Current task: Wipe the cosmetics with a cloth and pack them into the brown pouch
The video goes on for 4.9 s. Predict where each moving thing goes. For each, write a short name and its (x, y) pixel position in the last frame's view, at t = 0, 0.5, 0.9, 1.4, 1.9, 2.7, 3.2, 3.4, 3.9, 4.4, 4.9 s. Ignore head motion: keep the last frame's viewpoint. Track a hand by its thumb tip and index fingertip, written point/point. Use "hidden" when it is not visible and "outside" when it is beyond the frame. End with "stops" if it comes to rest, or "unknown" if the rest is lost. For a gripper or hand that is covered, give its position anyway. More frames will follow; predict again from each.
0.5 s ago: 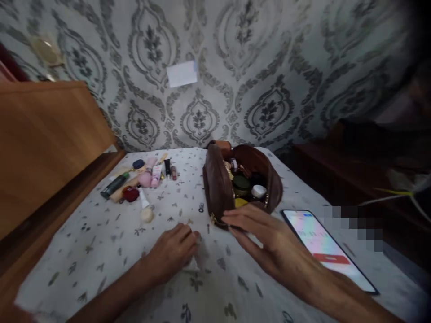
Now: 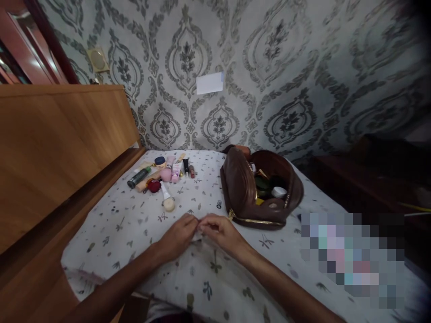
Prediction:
small amber bottle with gold cap: hidden hidden hidden hidden hidden (191, 201) (193, 214) (200, 213) (198, 212) stops
white wiping cloth: (197, 234) (175, 211) (174, 202) hidden hidden (177, 203) (178, 218) (180, 222) (179, 225) stops
left hand: (196, 228)/(200, 232) (173, 204)/(176, 201) (172, 199)/(172, 205) (170, 182)/(175, 180) (196, 179)/(195, 173) (188, 189)/(187, 195) (185, 199)/(181, 206) (186, 201)/(188, 204) (184, 201)/(184, 205) (185, 205)/(186, 199) (183, 199)/(180, 214)
right hand: (200, 227)/(198, 231) (177, 219)/(177, 214) (179, 226)/(174, 222) (180, 226)/(174, 224) (182, 226)/(174, 225) (189, 208)/(191, 201) (189, 217)/(187, 214) (193, 216)/(192, 211) (193, 216)/(192, 208) (193, 215)/(193, 206) (193, 217)/(197, 212)

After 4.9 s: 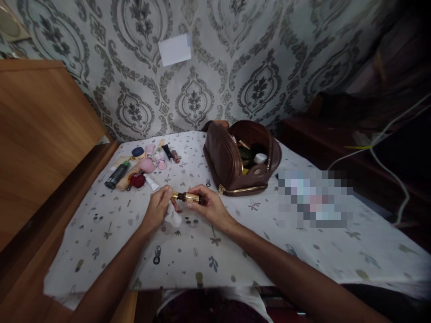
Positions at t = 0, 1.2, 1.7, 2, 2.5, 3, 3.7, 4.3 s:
small amber bottle with gold cap: (189, 197) (191, 195) (189, 196) (189, 198) (188, 200) (189, 201) (186, 200) (182, 206)
white wiping cloth: (173, 217) (172, 218) (173, 217) (174, 216) (174, 218) (172, 219) (174, 210) (170, 197)
left hand: (172, 187)/(173, 203) (176, 191)/(177, 192) (179, 193)/(179, 196) (178, 194)/(179, 195) (178, 196)/(181, 196) (176, 193)/(177, 199) (170, 186)/(174, 185) (179, 192)/(181, 198)
right hand: (186, 203)/(189, 196) (188, 198)/(189, 197) (188, 196)/(190, 198) (188, 196)/(190, 200) (189, 194)/(191, 206) (185, 204)/(189, 205) (189, 196)/(187, 205) (182, 206)/(188, 215)

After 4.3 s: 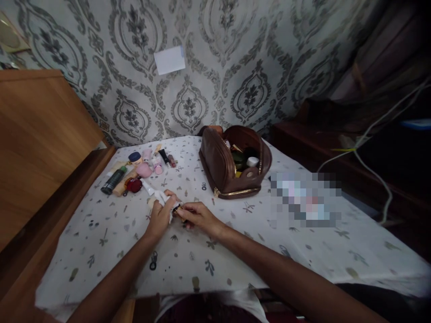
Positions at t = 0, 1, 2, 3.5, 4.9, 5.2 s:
small amber bottle with gold cap: (178, 210) (179, 204) (180, 204) (190, 202) (186, 202) (186, 202)
white wiping cloth: (166, 201) (167, 199) (171, 199) (177, 204) (181, 216) (177, 207)
left hand: (175, 196)/(177, 202) (178, 196)/(180, 188) (176, 196)/(178, 188) (181, 201)/(181, 207) (180, 198)/(184, 204) (184, 204)/(183, 202)
right hand: (178, 210)/(183, 219) (178, 208)/(178, 215) (175, 215)/(181, 205) (194, 189)/(196, 195) (193, 191)/(191, 190) (193, 191)/(188, 187)

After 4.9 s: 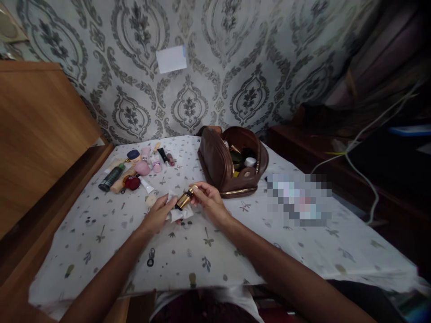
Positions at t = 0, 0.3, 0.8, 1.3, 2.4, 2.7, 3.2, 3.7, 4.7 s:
small amber bottle with gold cap: (185, 199) (185, 199) (182, 200) (181, 201) (176, 210) (180, 196) (181, 201) (180, 206) (268, 154)
white wiping cloth: (179, 213) (176, 205) (173, 204) hidden (166, 225) (166, 215) (176, 203) (175, 226) (251, 194)
left hand: (179, 196)/(182, 201) (183, 202)/(181, 199) (183, 205)/(182, 197) unknown
right hand: (192, 188)/(189, 188) (192, 188)/(187, 185) (188, 192)/(186, 192) (187, 193)/(188, 189) (185, 200)/(183, 195) (188, 193)/(194, 193) (184, 196)/(188, 202) (185, 204)/(188, 208) (274, 151)/(265, 145)

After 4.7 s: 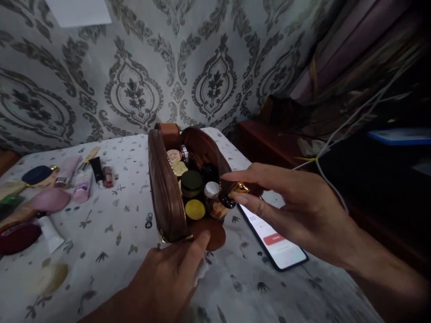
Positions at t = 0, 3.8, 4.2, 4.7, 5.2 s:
small amber bottle with gold cap: (224, 203) (188, 216) hidden hidden hidden
white wiping cloth: (201, 271) (164, 268) (119, 314) (52, 314) (23, 321)
brown leather zip pouch: (192, 186) (196, 183) (187, 190) (178, 197) (172, 201)
left hand: (197, 260)/(211, 231) (150, 249)/(186, 218) (94, 301)/(137, 260) (47, 314)/(71, 279) (30, 309)/(55, 280)
right hand: (235, 195)/(221, 179) (233, 226)/(216, 225) (187, 227)/(176, 211) (171, 227)/(171, 221) (156, 241)/(161, 212)

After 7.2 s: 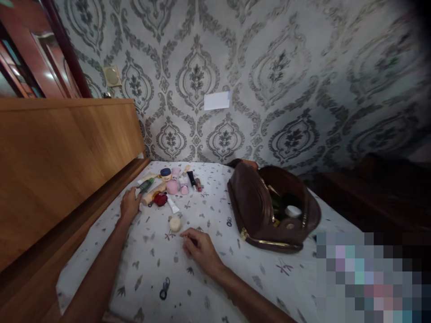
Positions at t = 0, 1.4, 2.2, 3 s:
white wiping cloth: (137, 192) (188, 216) (181, 232) hidden
tall dark green bottle: (144, 187) (200, 226) (197, 237) (196, 230)
left hand: (140, 194)/(139, 187) (186, 194)/(187, 192) (186, 203)/(185, 206) unknown
right hand: (183, 238)/(181, 242) (204, 221)/(200, 223) (198, 226)/(193, 233) (199, 227)/(196, 226)

